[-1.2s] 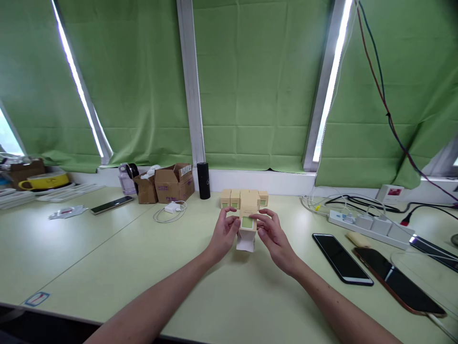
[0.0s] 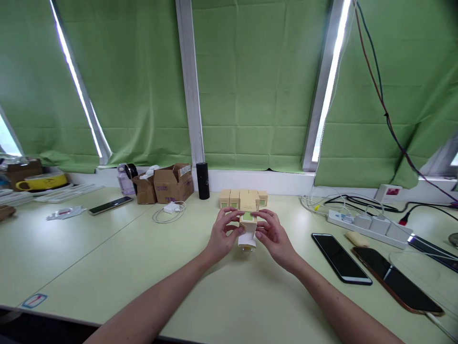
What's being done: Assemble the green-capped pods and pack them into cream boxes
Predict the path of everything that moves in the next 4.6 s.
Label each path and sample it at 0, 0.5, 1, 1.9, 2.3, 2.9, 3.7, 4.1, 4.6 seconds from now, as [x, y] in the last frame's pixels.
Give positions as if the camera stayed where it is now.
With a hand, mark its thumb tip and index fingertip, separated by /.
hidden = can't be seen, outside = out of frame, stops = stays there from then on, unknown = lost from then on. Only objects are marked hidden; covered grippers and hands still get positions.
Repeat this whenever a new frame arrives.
left hand: [243, 227]/[244, 215] [243, 227]/[245, 217] [246, 229]/[247, 218] [250, 236]/[247, 212] [246, 230]/[244, 213] stops

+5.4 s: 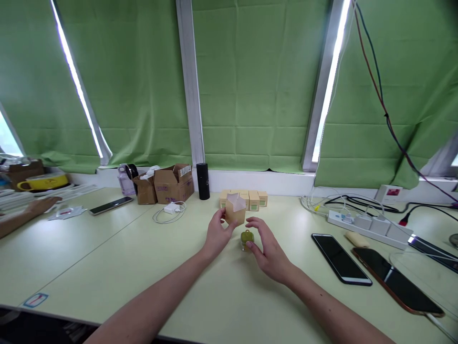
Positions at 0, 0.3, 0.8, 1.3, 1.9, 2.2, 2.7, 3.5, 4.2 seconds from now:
cream box with green label: [235, 212] [231, 219] [244, 235] [244, 236] [249, 243] [250, 246] stops
green-capped pod: [247, 241] [248, 241] [259, 233] [259, 233] [260, 215] [257, 219] [263, 218] [253, 230] [251, 236]
left hand: [238, 220]/[231, 212] [232, 228]/[228, 217] [238, 244]/[241, 227] [239, 225]/[241, 222] [246, 230]/[248, 220] [247, 230]/[250, 223] [241, 232]/[247, 221] [236, 237]/[246, 221] [237, 236]/[245, 220]
right hand: [251, 243]/[246, 227] [251, 246]/[248, 230] [263, 238]/[261, 224] [263, 236]/[260, 226] [263, 221]/[268, 209] [261, 224]/[266, 211] [265, 220]/[270, 210] [258, 235]/[255, 222] [258, 231]/[253, 234]

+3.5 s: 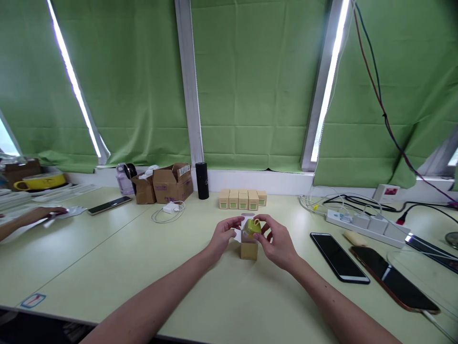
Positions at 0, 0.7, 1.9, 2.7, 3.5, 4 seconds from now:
green-capped pod: [252, 229] [250, 235] [250, 240] stops
left hand: [235, 237]/[245, 220] [236, 236]/[244, 220] [237, 235]/[245, 221] [239, 229]/[244, 220] [248, 232]/[244, 222] [247, 235]/[243, 222]
right hand: [257, 234]/[255, 222] [257, 231]/[252, 233] [254, 234]/[249, 241] [264, 227]/[262, 223] [261, 228]/[261, 223] [262, 232]/[261, 222]

